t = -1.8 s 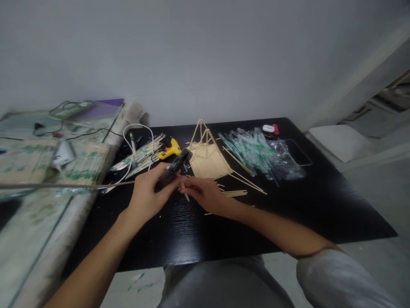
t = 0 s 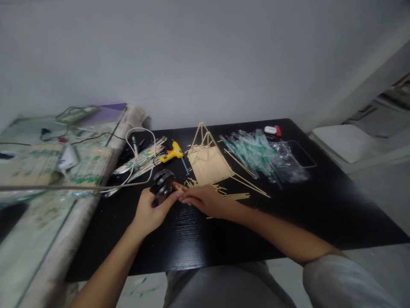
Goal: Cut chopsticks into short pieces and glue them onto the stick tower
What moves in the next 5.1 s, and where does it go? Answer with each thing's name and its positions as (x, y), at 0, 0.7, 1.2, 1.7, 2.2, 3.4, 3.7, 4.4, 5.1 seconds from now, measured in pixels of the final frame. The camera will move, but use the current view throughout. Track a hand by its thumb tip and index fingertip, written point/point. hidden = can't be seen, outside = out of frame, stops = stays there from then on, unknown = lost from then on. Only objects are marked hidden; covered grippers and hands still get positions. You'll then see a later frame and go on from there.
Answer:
black cutting pliers: (162, 186) (163, 191) (166, 194) (166, 196) (178, 188) (193, 194) (190, 192) (182, 171) (189, 178)
wooden chopstick: (182, 192) (180, 188) (178, 188) (177, 189) (211, 203) (226, 217) (225, 218) (220, 206) (249, 184)
left hand: (179, 191)/(180, 193) (151, 204)/(155, 185) (150, 205)/(156, 186) (140, 209)/(151, 198) (175, 194)/(177, 187) (198, 192)/(192, 204) (195, 189)/(185, 203) (177, 173)/(179, 193) (183, 180)/(187, 197)
right hand: (183, 201)/(182, 204) (183, 200)/(181, 203) (182, 201)/(182, 204) (181, 202)/(180, 203) (227, 175)/(226, 178) (213, 204)/(202, 186) (212, 199)/(201, 179) (208, 196)/(197, 184) (224, 192)/(220, 192)

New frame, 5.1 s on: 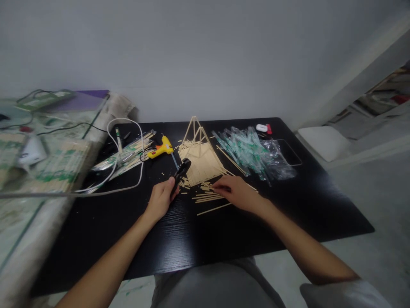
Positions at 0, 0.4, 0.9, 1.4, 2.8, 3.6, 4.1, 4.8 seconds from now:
wooden chopstick: (217, 209) (217, 209) (217, 209) (217, 209) (223, 210) (198, 174) (202, 176) (202, 177)
left hand: (173, 177)/(177, 195) (175, 178)/(178, 195) (175, 178)/(179, 194) (176, 177)/(179, 194) (175, 179)/(179, 195) (173, 184)/(176, 178) (175, 184)/(177, 181) (176, 184)/(178, 182)
right hand: (215, 190)/(211, 190) (206, 199)/(205, 200) (200, 201)/(199, 202) (199, 206)/(199, 205) (207, 209)/(207, 212) (190, 171)/(190, 179) (191, 172)/(196, 184) (189, 172)/(196, 184)

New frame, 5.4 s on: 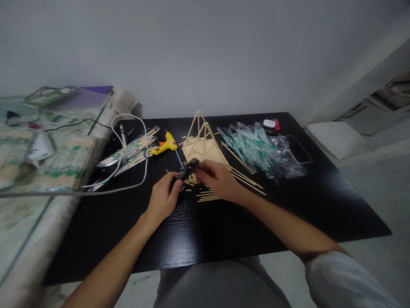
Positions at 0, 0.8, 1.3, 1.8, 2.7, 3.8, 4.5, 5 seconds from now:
black cutting pliers: (184, 173) (181, 167) (185, 173) (185, 173) (185, 173) (183, 169) (175, 171) (156, 168)
wooden chopstick: (208, 174) (214, 189) (214, 184) (214, 185) (215, 186) (213, 188) (210, 179) (195, 206)
left hand: (179, 180)/(181, 179) (174, 176)/(178, 187) (179, 180)/(181, 178) (180, 180)/(181, 185) (180, 180)/(177, 190) (176, 176)/(175, 193) (187, 185)/(184, 187) (175, 181)/(169, 185)
right hand: (193, 171)/(197, 178) (193, 169)/(191, 174) (192, 170)/(194, 174) (192, 171)/(194, 176) (193, 171)/(194, 178) (193, 170)/(192, 172) (231, 169)/(235, 172) (222, 203)/(218, 202)

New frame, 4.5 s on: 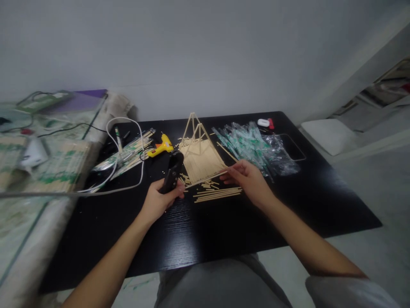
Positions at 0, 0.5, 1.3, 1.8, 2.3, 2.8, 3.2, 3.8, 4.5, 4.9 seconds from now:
black cutting pliers: (172, 173) (152, 170) (169, 165) (165, 152) (166, 150) (157, 157) (168, 169) (172, 180) (165, 185) (166, 186)
wooden chopstick: (206, 180) (192, 207) (196, 201) (197, 203) (201, 212) (195, 198) (194, 196) (191, 197) (187, 198) (186, 197)
wooden chopstick: hidden (217, 196) (196, 195) (201, 205) (198, 205) (194, 194) (193, 192) (191, 194) (186, 196) (184, 195)
left hand: (184, 186)/(180, 188) (171, 182)/(166, 186) (185, 180)/(179, 180) (184, 170)/(179, 169) (183, 167)/(181, 167) (188, 181)/(183, 175) (193, 191)/(189, 187) (193, 198)/(189, 195) (189, 200)/(186, 199) (186, 200)/(184, 196)
right hand: (227, 168)/(231, 171) (219, 202)/(215, 202) (198, 200)/(195, 203) (198, 206)/(195, 204) (197, 209)/(195, 202) (195, 207)/(194, 204) (196, 204)/(192, 208) (191, 207)/(189, 210) (189, 209)/(182, 208) (187, 208)/(181, 209)

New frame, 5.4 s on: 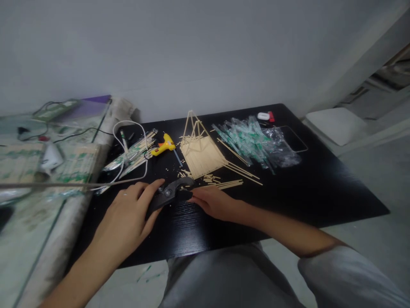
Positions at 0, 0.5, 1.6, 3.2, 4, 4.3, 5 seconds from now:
black cutting pliers: (168, 192) (171, 193) (176, 170) (187, 174) (169, 167) (168, 165) (175, 166)
wooden chopstick: (184, 189) (184, 188) (212, 193) (214, 198) (214, 198) (211, 216) (213, 214)
left hand: (157, 203)/(162, 182) (156, 204)/(161, 184) (181, 178)/(177, 181) (189, 183)/(177, 194) (175, 171)/(170, 184) (173, 168)/(171, 179) (177, 171)/(174, 181)
right hand: (188, 200)/(190, 205) (188, 200)/(193, 205) (224, 176)/(224, 175) (205, 181)/(194, 164) (208, 188)/(200, 173) (201, 205)/(191, 192) (197, 211)/(196, 207)

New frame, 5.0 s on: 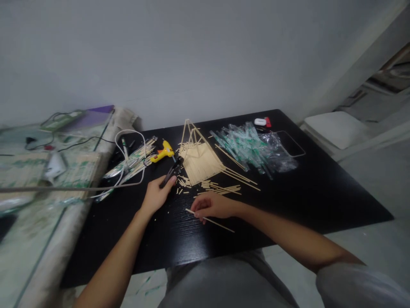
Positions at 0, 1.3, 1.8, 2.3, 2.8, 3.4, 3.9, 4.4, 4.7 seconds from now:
black cutting pliers: (171, 173) (161, 181) (139, 189) (128, 196) stops
yellow hot glue gun: (165, 151) (165, 151) (165, 151) (165, 151) (166, 150) (156, 155) (168, 173) (167, 172) (163, 170)
wooden chopstick: (210, 221) (209, 219) (209, 218) (209, 218) (209, 218) (201, 214) (231, 175) (231, 171) hidden
left hand: (175, 178)/(172, 187) (160, 189)/(152, 188) (139, 193)/(127, 186) (169, 188)/(168, 188) (166, 160)/(162, 152) (164, 160)/(161, 162) (176, 176)/(176, 179) (176, 174)/(176, 178) (173, 172)/(173, 176)
right hand: (194, 218)/(193, 214) (193, 216)/(193, 212) (192, 216)/(193, 212) (192, 216)/(193, 212) (193, 215)/(193, 213) (195, 216)/(194, 215) (218, 177)/(217, 178) (216, 176)/(214, 177) (208, 179)/(207, 180)

